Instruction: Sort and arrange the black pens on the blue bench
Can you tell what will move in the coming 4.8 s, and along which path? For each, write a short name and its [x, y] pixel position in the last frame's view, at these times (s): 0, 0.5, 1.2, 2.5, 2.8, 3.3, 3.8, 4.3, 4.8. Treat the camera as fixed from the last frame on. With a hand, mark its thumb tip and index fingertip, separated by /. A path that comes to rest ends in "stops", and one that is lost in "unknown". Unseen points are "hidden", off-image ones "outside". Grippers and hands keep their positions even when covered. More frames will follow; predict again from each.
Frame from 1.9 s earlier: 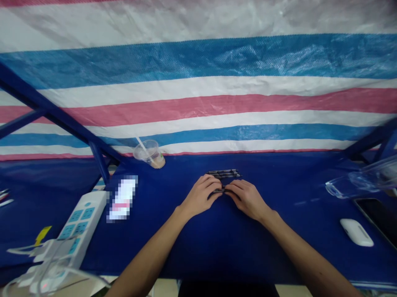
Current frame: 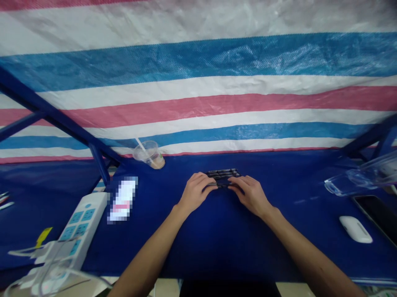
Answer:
right hand: [230, 186]/[227, 182] [225, 192]/[223, 191] [227, 189]/[226, 189] [228, 188]/[229, 191] [228, 186]/[232, 184] [247, 169]/[236, 182] [251, 167]/[236, 181] [232, 180]/[231, 178] [227, 191]/[227, 188]

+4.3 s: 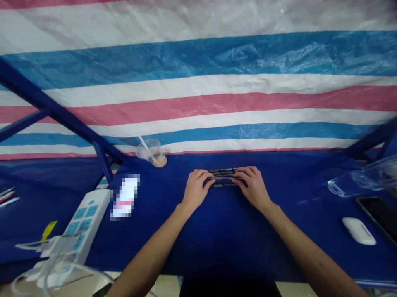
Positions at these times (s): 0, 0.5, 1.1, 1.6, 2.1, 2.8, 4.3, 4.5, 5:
left hand: [214, 180]/[214, 178] [214, 180]/[214, 177] [216, 181]/[218, 180] [217, 184]/[213, 168] [216, 182]/[215, 168] [217, 182]/[217, 168] [217, 183]/[224, 169] stops
right hand: [233, 179]/[233, 177] [229, 189]/[228, 187] [229, 186]/[225, 183] [246, 172]/[240, 171] [249, 176]/[240, 169] [247, 178]/[237, 170] [243, 180]/[234, 171] [242, 182]/[233, 172] [242, 181]/[231, 173]

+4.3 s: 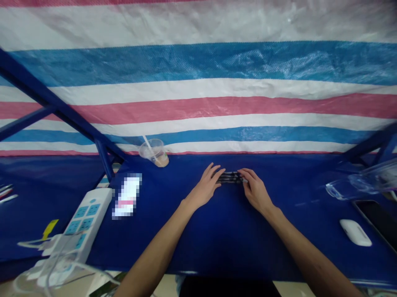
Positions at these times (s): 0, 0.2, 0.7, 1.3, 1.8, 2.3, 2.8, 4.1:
black pen: [230, 182] [229, 183] [229, 183] [229, 184] [223, 188] [225, 182] [224, 182] [225, 185]
left hand: [220, 183]/[227, 170] [220, 184]/[228, 170] [221, 184]/[228, 172] [221, 183]/[228, 171] [219, 184]/[224, 178] [220, 183]/[222, 180] [218, 182]/[215, 189] [217, 181]/[212, 192]
right hand: [246, 181]/[237, 172] [245, 183]/[235, 173] [244, 182]/[234, 174] [242, 180]/[234, 175] [228, 188]/[226, 175] [232, 184]/[227, 181] [234, 185]/[229, 184] [234, 186]/[229, 185]

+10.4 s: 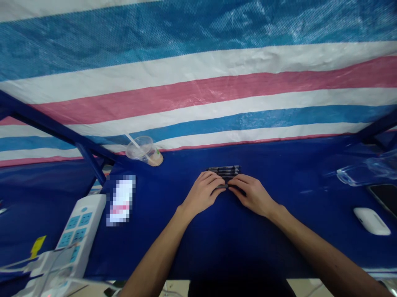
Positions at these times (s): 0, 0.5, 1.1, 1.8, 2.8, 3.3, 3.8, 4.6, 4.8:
black pen: [226, 186] [226, 186] [225, 184] [227, 175] [227, 184] [227, 183] [227, 183] [227, 183] [228, 179]
left hand: [226, 189]/[226, 186] [225, 188]/[226, 187] [224, 186]/[225, 186] [217, 177]/[215, 174] [229, 190]/[227, 181] [222, 184]/[224, 183] [222, 183]/[223, 182] [222, 183]/[221, 184] [219, 178]/[218, 180]
right hand: [231, 188]/[226, 186] [230, 189]/[225, 187] [230, 189]/[223, 186] [242, 174]/[237, 172] [232, 185]/[229, 184] [233, 184]/[230, 183] [233, 184]/[230, 183] [233, 183]/[234, 183] [240, 172]/[239, 174]

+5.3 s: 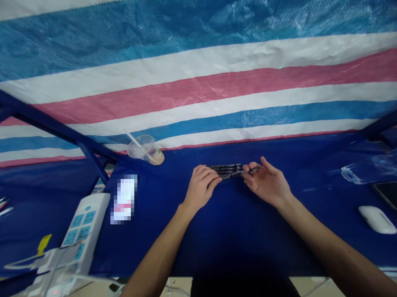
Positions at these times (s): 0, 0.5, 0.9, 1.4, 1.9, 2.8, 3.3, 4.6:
black pen: [226, 172] [226, 172] [226, 172] [226, 172] [226, 172] [226, 172] [228, 176] [234, 184]
black pen: [236, 174] [236, 175] [236, 175] [233, 172] [232, 172] [236, 180] [237, 187] [236, 189]
black pen: [225, 166] [225, 166] [225, 166] [225, 166] [225, 166] [225, 166] [225, 166] [233, 174]
black pen: [226, 169] [226, 169] [226, 169] [226, 169] [226, 169] [226, 169] [226, 169] [234, 179]
left hand: [222, 178]/[221, 180] [222, 179]/[222, 181] [221, 178]/[221, 180] [220, 177]/[217, 175] [214, 171]/[212, 171] [221, 180]/[221, 178] [223, 183]/[222, 172] [232, 194]/[235, 178]
right hand: [260, 157]/[253, 166] [256, 163]/[255, 168] [256, 164]/[254, 168] [254, 161]/[249, 164] [251, 165]/[246, 161] [254, 164]/[254, 166] [254, 164]/[252, 164] [247, 167]/[240, 163]

